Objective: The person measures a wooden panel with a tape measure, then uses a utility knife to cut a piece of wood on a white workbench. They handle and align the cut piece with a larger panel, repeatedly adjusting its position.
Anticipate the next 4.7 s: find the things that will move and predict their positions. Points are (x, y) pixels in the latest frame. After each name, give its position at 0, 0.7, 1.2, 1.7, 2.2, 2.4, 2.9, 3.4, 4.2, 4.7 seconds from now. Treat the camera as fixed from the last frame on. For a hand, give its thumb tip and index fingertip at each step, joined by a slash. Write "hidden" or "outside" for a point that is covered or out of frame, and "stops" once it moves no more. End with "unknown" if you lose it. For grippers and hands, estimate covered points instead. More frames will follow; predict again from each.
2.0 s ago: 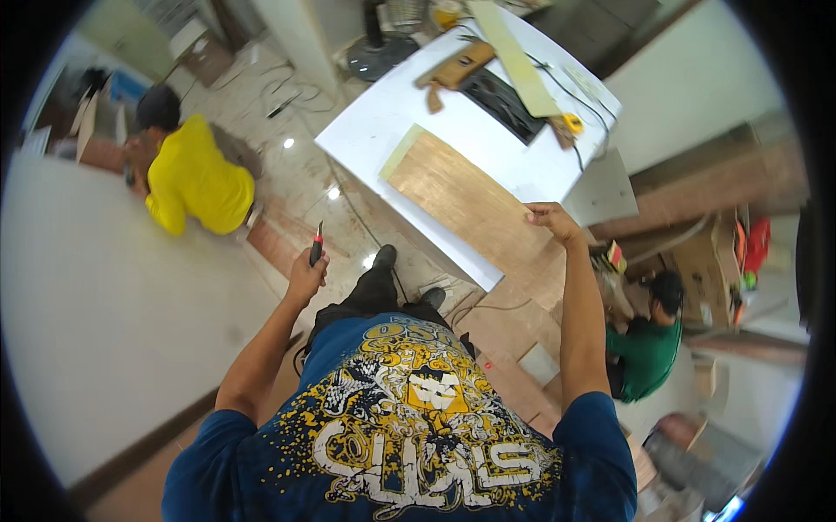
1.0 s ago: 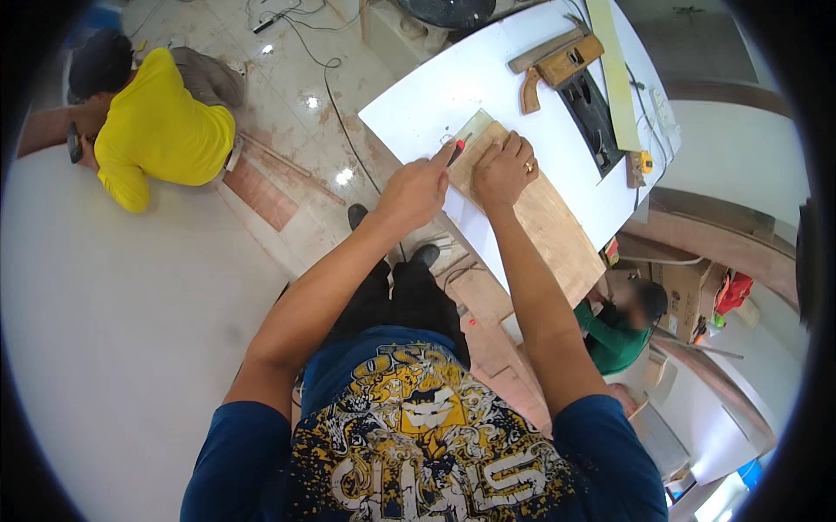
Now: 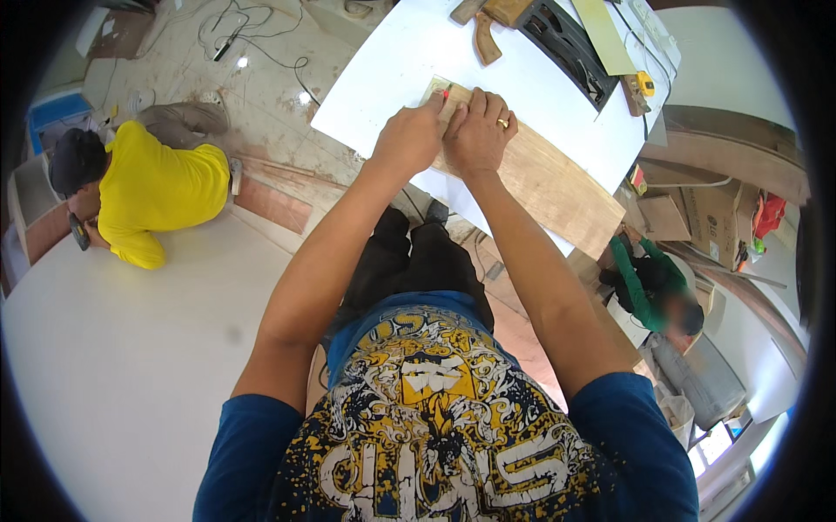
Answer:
red and black utility knife: (443, 100) (406, 177) (442, 98) (419, 145) (435, 100) (443, 96) (425, 134) (430, 105) (411, 167) (433, 102)
left hand: (437, 119)/(438, 97) (397, 205)/(396, 170) (434, 119)/(433, 94) (411, 175)/(412, 144) (429, 121)/(428, 94) (437, 117)/(438, 93) (418, 162)/(419, 130) (421, 135)/(421, 104) (404, 196)/(404, 161) (423, 129)/(424, 99)

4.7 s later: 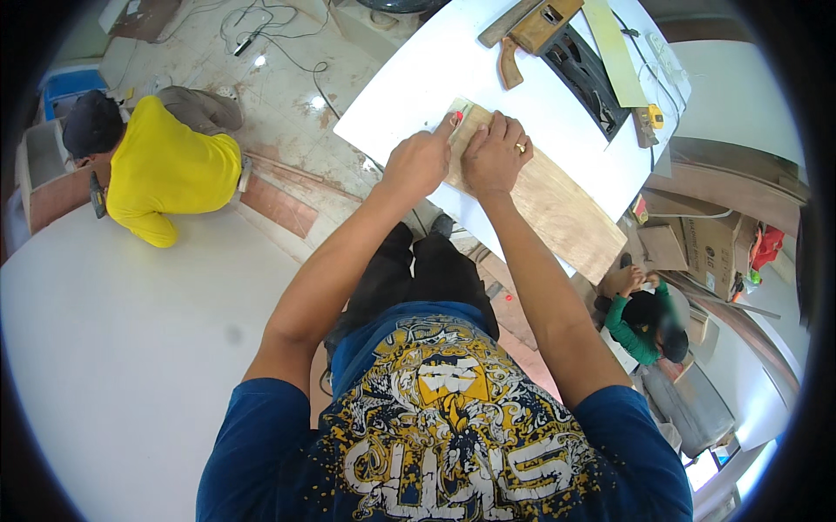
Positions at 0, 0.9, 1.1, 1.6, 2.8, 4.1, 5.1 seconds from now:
red and black utility knife: (456, 121) (422, 191) (450, 122) (467, 116) (466, 117) (453, 138) (464, 124)
left hand: (444, 146)/(448, 117) (413, 214)/(416, 183) (440, 151)/(442, 122) (460, 144)/(459, 120) (455, 142)/(457, 118) (437, 166)/(445, 136) (449, 155)/(457, 124)

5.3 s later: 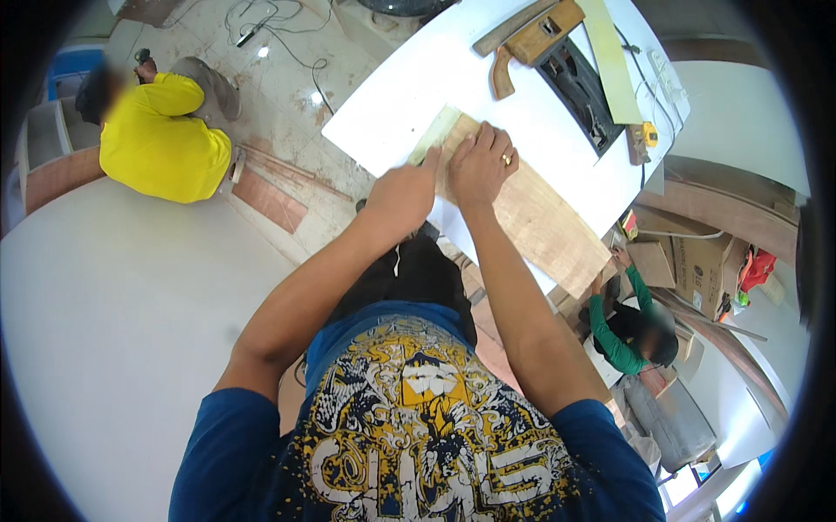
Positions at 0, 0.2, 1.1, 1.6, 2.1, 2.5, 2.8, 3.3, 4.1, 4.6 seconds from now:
red and black utility knife: (434, 153) (447, 116) (439, 144) (455, 123) (433, 147) (439, 142) (416, 174) (417, 160) (402, 193) (420, 172)
left hand: (415, 185)/(430, 151) (431, 151)/(436, 119) (425, 173)/(437, 143) (443, 149)/(449, 119) (423, 170)/(439, 135) (424, 169)/(437, 136) (405, 209)/(418, 171) (407, 191)/(425, 151) (391, 225)/(404, 188) (412, 199)/(430, 160)

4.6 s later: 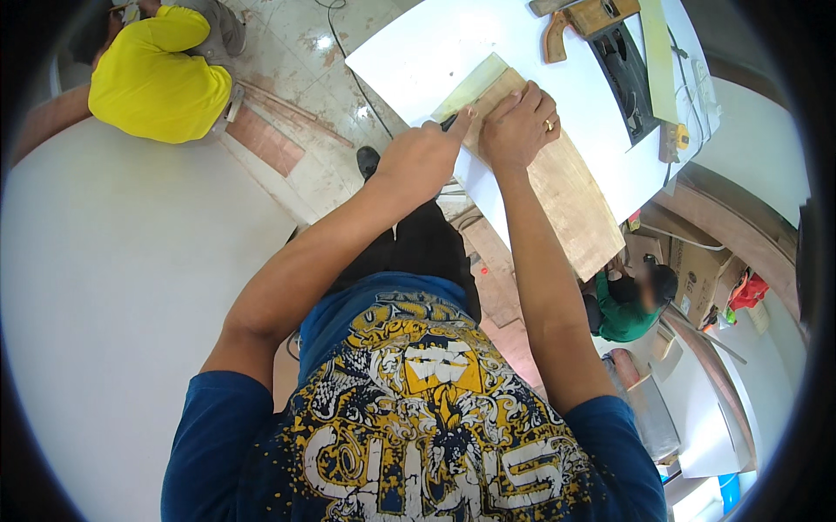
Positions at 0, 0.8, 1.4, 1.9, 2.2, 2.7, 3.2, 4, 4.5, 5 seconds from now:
plywood panel with white laminate face: (556, 172) (554, 176) (544, 165) (549, 190) (555, 197) (546, 198) (543, 192) (549, 204) (549, 204) (561, 206)
red and black utility knife: (452, 120) (411, 117) (377, 120) (438, 95) (418, 107) (440, 144) (517, 98) (564, 110) (587, 117) (587, 117)
small wooden block plane: (667, 142) (667, 142) (667, 142) (667, 142) (667, 142) (667, 142) (667, 142) (666, 124) (640, 145) (633, 143)
left hand: (439, 147)/(465, 108) (404, 144)/(404, 103) (382, 147)/(383, 125) (443, 115)/(446, 97) (432, 110)/(431, 93) (449, 147)/(443, 137) (504, 116)/(507, 91) (659, 153)/(674, 157) (623, 178)/(633, 172) (632, 165)/(642, 129)
right hand: (514, 95)/(532, 84) (514, 94)/(534, 81) (591, 234)/(613, 249) (604, 273)/(615, 270) (613, 287)/(625, 283) (609, 256)/(618, 253) (614, 252)/(624, 260) (438, 310)/(441, 307) (484, 310)/(481, 308) (576, 250)/(565, 235)

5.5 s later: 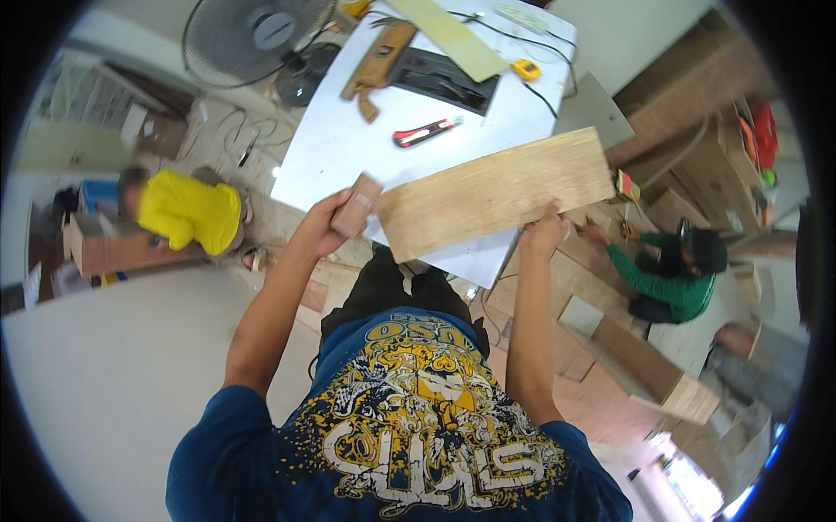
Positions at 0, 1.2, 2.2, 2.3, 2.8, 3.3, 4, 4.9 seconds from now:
plywood panel with white laminate face: (496, 193) (354, 192) (233, 80) (260, 66) (377, 191) (362, 212) (358, 226) (367, 281)
small wooden block plane: (357, 205) (343, 320) (397, 334) (399, 339) (423, 345) (424, 326) (438, 310) (432, 370)
left hand: (347, 190)/(369, 189) (338, 319)/(340, 311) (391, 330)/(390, 323) (393, 335)/(392, 329) (417, 345)/(414, 338) (421, 326)/(417, 320) (427, 320)/(432, 301) (423, 385)/(426, 362)
right hand: (558, 199)/(556, 195) (326, 157)/(323, 138) (138, 11)/outside unknown

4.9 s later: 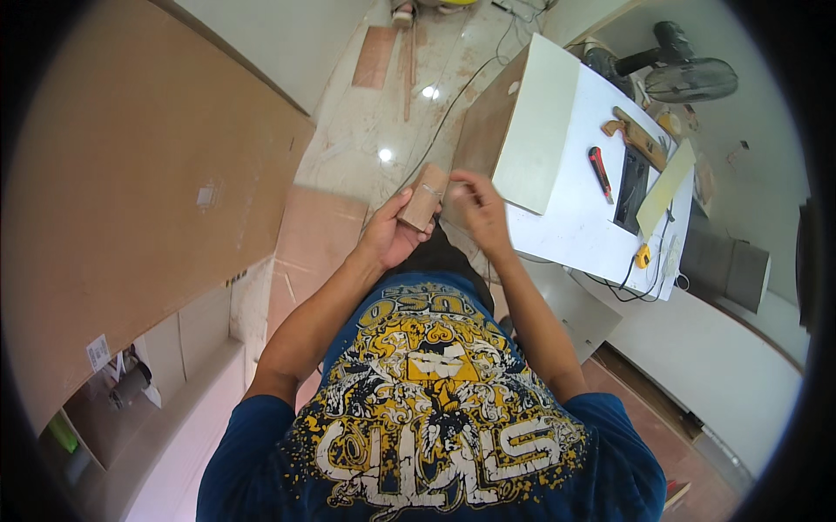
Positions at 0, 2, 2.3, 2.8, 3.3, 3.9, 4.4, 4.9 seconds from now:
plywood panel with white laminate face: (538, 124) hidden (521, 162) (526, 148) (528, 135) (526, 137) hidden hidden
small wooden block plane: (425, 197) (482, 196) (483, 197) (495, 170) (519, 71) (496, 56) (482, 211) (486, 193)
left hand: (404, 189)/(429, 188) (485, 210)/(475, 187) (488, 210)/(475, 184) (500, 180)/(489, 153) (523, 74)/(512, 58) (493, 49)/(493, 49) (485, 222)/(473, 202) (495, 202)/(476, 181)

